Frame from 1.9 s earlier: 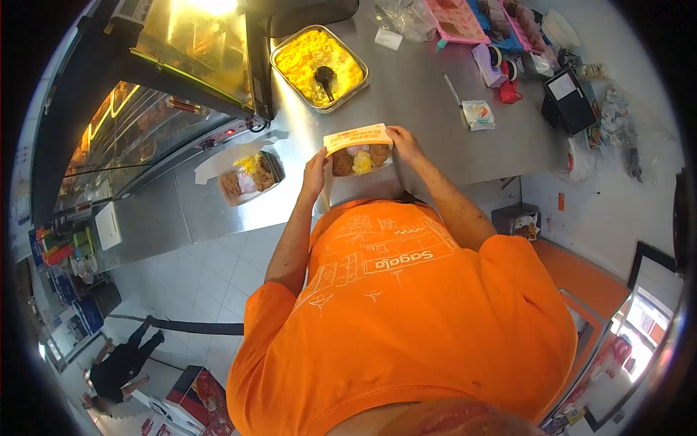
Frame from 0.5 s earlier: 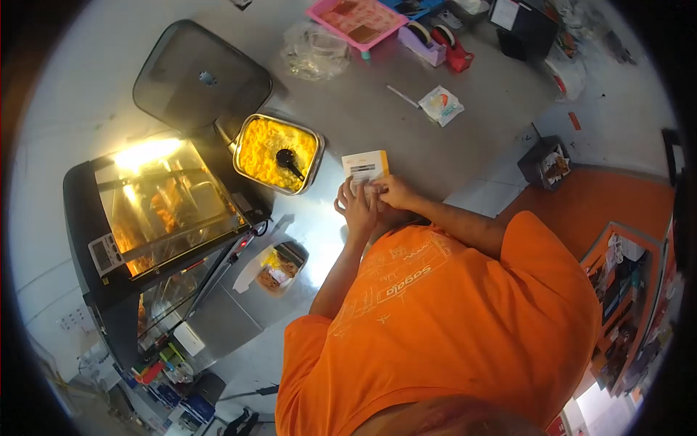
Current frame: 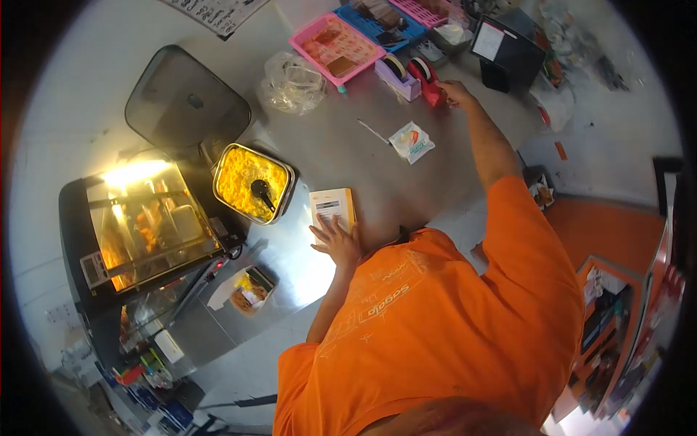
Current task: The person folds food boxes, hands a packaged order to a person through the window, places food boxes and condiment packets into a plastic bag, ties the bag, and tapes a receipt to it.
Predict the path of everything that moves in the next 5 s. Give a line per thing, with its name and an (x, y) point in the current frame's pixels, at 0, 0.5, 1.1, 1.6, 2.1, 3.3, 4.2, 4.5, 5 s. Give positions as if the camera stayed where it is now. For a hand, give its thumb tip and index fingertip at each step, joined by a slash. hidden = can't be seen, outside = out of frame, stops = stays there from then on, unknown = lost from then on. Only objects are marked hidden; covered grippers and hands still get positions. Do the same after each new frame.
left hand: (356, 225)/(333, 217) (353, 230)/(333, 216) (349, 242)/(330, 219) (343, 237)/(332, 220) (349, 237)/(337, 221) (347, 238)/(337, 221) (346, 238)/(338, 222) (344, 240)/(336, 221) (346, 233)/(334, 219)
right hand: (437, 84)/(439, 88) (447, 99)/(448, 97) (406, 130)/(406, 125) (353, 199)/(335, 202) (346, 209)/(349, 212) (348, 225)/(354, 226) (348, 228)/(354, 233) (346, 228)/(355, 230) (362, 206)/(363, 203)

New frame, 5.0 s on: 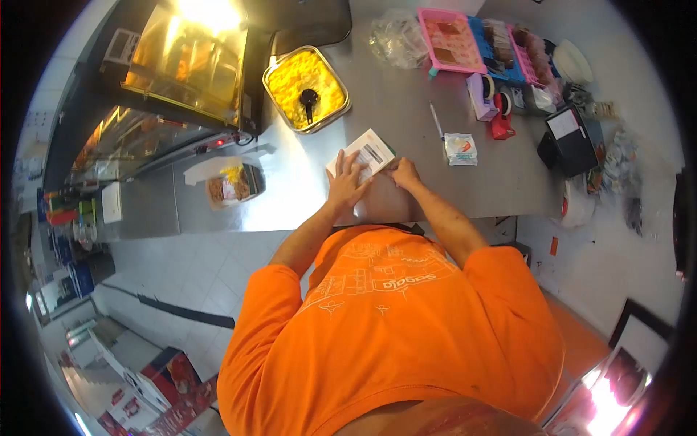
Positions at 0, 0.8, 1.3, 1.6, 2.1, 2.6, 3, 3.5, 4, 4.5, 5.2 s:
white and orange food box: (362, 157) (363, 162) (364, 165) (364, 165) (364, 165) (364, 165) (364, 165) (364, 165) (364, 165) (372, 158) (411, 152)
left hand: (369, 181)/(366, 162) (395, 242)/(399, 210) (426, 379)/(443, 372) (471, 392)/(482, 390) (499, 408)/(507, 407) (464, 395)/(468, 392) (437, 385)/(436, 380) (387, 333)/(382, 326) (384, 248)/(370, 236) (365, 168)/(355, 166) (505, 342)/(508, 335)
right hand: (390, 171)/(391, 169) (385, 336)/(372, 339) (375, 387)/(374, 384) (427, 406)/(428, 403) outside/(484, 435) (499, 411)/(500, 408) (494, 396)/(494, 393) (479, 353)/(478, 349) (502, 301)/(501, 298) (492, 304)/(492, 301) (445, 386)/(439, 384)

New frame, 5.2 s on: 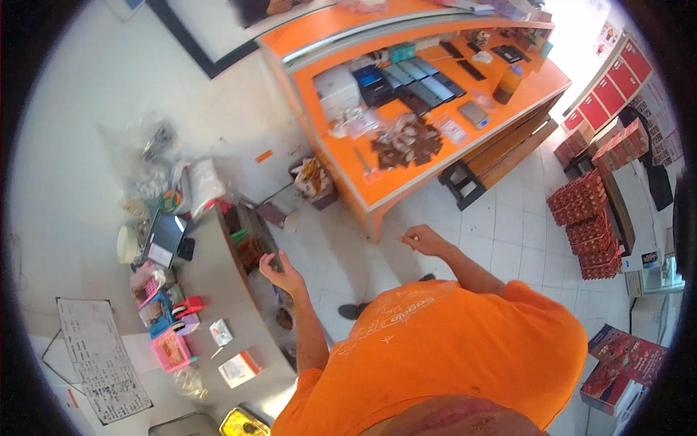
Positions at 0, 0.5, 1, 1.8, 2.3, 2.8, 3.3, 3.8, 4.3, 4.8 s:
bagged order with receipt: (365, 4) (365, 4) outside outside outside outside (409, 5) hidden hidden hidden
left hand: (281, 253)/(274, 256) (373, 142)/(362, 138) outside (405, 7)/outside (431, 10)/outside (443, 107)/(436, 106) (485, 202)/(470, 200) outside outside outside
right hand: (402, 240)/(408, 244) (488, 125)/(485, 124) (440, 41)/(437, 39) outside outside outside (440, 203)/(438, 209) (385, 404)/(372, 404) outside outside

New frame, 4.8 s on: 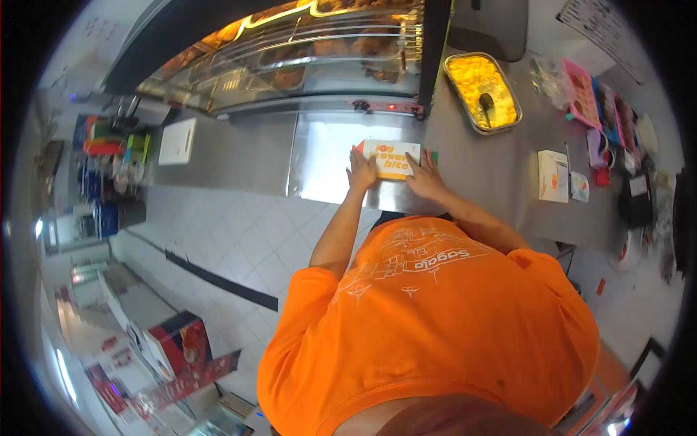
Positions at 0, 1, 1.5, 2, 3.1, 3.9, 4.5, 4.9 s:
white and orange food box: (391, 160) (394, 168) (403, 170) (460, 183) (509, 171) (520, 177) (517, 179) (513, 173)
left hand: (371, 157)/(353, 147) (370, 168)/(369, 159) (378, 183)/(404, 154) (456, 205)/(476, 190) (535, 189)/(535, 165) (541, 191)/(533, 168) (537, 178)/(525, 168) (562, 184)/(555, 166)
right hand: (412, 177)/(408, 152) (418, 165)/(422, 161) (421, 184)/(416, 162) (498, 200)/(491, 190) (605, 187)/(602, 188) (557, 185)/(559, 192) (565, 199)/(567, 193) (576, 190)/(579, 184)

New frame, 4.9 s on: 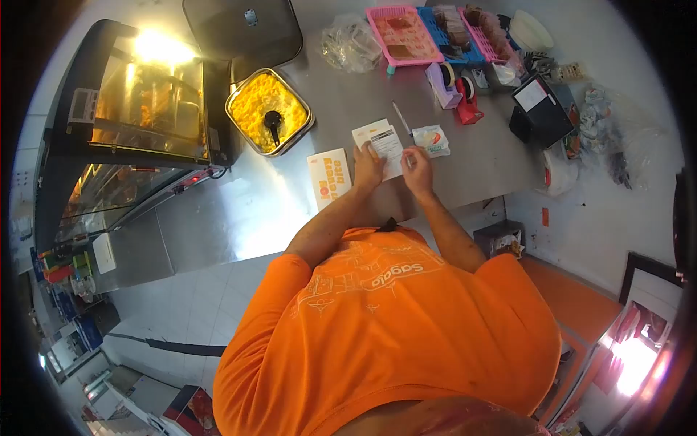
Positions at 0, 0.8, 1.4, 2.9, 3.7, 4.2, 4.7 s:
white and orange food box: (377, 149) (386, 152) (389, 160) (394, 161) (363, 168) (386, 159) (386, 159)
printed paper receipt: (387, 152) (388, 154) (387, 162) (393, 165) (365, 176) (392, 160) (392, 160)
left hand: (384, 160)/(367, 143) (382, 147)/(375, 137) (384, 153)/(373, 143) (384, 162)/(375, 153) (361, 178)/(354, 160) (385, 162)/(357, 147) (407, 171)/(386, 162)
right hand: (399, 159)/(403, 149) (484, 111)/(488, 112) (478, 124)/(478, 123) (396, 169)/(408, 158) (376, 177)/(388, 162) (556, 189)/(556, 188) (564, 180)/(562, 188)

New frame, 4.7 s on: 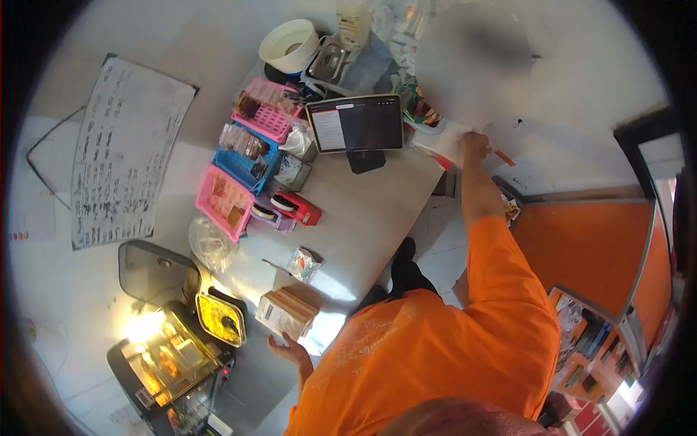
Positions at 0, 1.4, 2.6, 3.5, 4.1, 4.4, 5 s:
clear plastic bag: (460, 140) (287, 315) (281, 295) (275, 344) (338, 384) (477, 326) (414, 353)
dark translucent food cover: (159, 275) (159, 275) (162, 267) (215, 323) (224, 324) stops
left hand: (283, 332)/(269, 336) (238, 349)/(248, 333) (125, 264)/(117, 257) (252, 352)/(233, 360) (324, 350)/(309, 320) (425, 374)/(434, 362) (426, 361)/(424, 355)
right hand: (468, 131)/(477, 137) (293, 312)/(283, 289) (286, 300)/(286, 300) (272, 333)/(271, 333) outside/(345, 433) (568, 278)/(569, 240) (416, 358)/(424, 350)

